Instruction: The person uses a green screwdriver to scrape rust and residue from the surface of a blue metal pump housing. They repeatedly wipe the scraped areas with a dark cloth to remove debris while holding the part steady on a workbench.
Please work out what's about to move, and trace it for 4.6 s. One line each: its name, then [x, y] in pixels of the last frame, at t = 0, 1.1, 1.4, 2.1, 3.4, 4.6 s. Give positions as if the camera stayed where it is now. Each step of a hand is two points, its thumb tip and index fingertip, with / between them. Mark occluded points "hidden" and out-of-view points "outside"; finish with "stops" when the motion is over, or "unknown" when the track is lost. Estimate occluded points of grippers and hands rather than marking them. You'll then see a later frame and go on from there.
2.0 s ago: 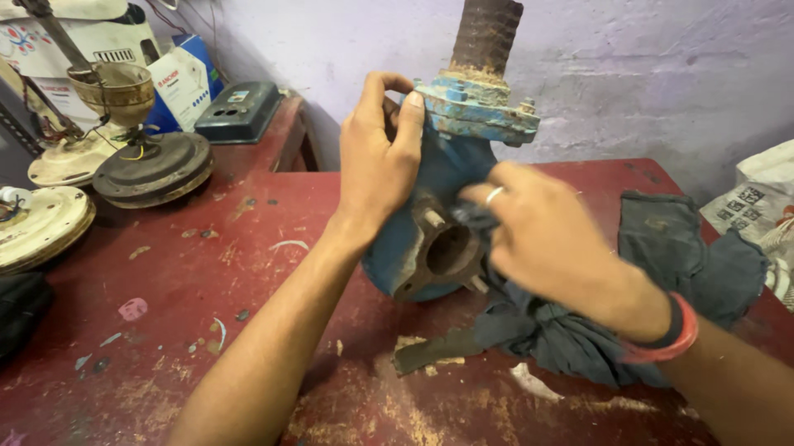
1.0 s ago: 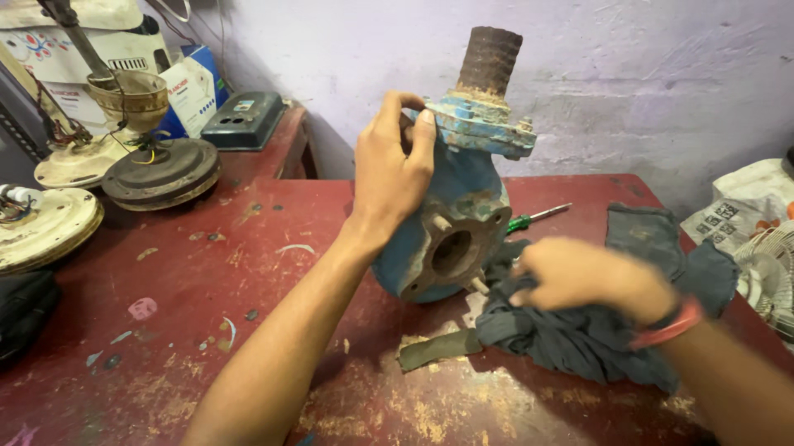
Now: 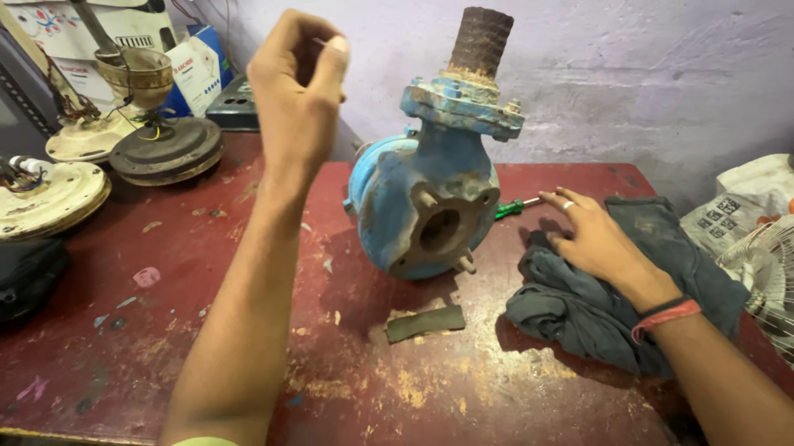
green-handled screwdriver: [517, 206] [518, 205] [582, 145] [536, 311] [523, 300] [510, 297]
left hand: [339, 39]/[341, 46] [390, 230]/[370, 175] stops
right hand: [552, 240]/[543, 194] [540, 214]/[535, 203] [555, 173]/[557, 173] [494, 262]/[496, 259] [474, 279]/[465, 275] [473, 280]/[465, 269]

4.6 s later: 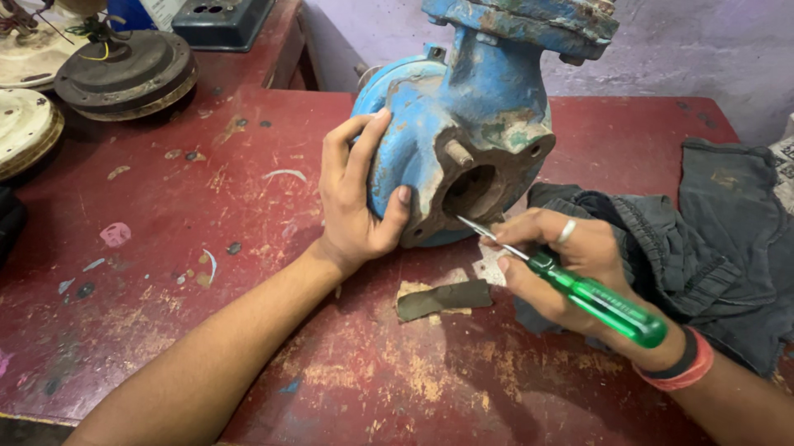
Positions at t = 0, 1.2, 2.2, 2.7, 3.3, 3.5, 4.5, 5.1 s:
green-handled screwdriver: [564, 280] [562, 284] [536, 276] [558, 257] [583, 255] [586, 247] [605, 231] [595, 219]
right hand: [515, 256]/[505, 240] [510, 247]/[510, 233] [484, 263]/[497, 241] [517, 241]/[527, 234] [542, 237]/[540, 243] [546, 234]/[542, 241] [557, 224]/[551, 235] [557, 214]/[547, 221]

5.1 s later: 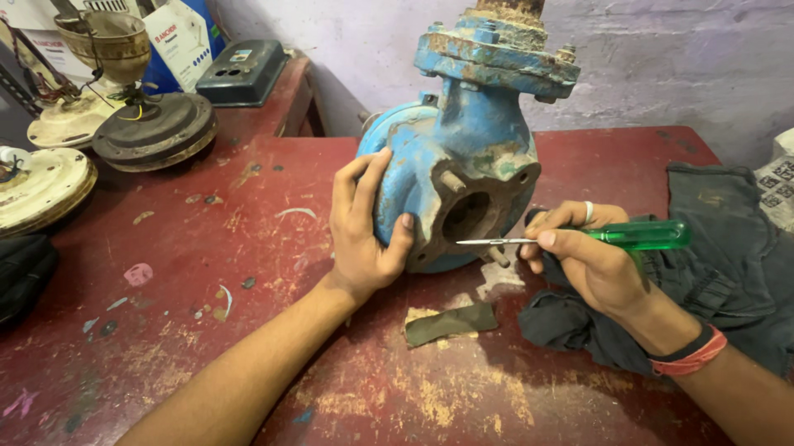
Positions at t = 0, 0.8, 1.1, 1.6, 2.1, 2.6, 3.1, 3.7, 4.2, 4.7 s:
green-handled screwdriver: [583, 238] [576, 260] [559, 296] [512, 259] outside outside outside [616, 12] [607, 60] [614, 99]
left hand: [409, 212]/[384, 151] [408, 212]/[385, 149] [434, 234]/[427, 183] [465, 269]/[487, 247] outside outside [566, 64]/[571, 75] outside [430, 6]/[442, 23] [425, 3]/[438, 33]
right hand: [548, 235]/[538, 242] [537, 260]/[539, 249] [513, 273]/[530, 262] [567, 293]/[554, 248] [517, 230]/[526, 237] [529, 198]/[526, 209] outside [598, 23]/[587, 16] [562, 67]/[564, 77] [593, 119]/[571, 107]

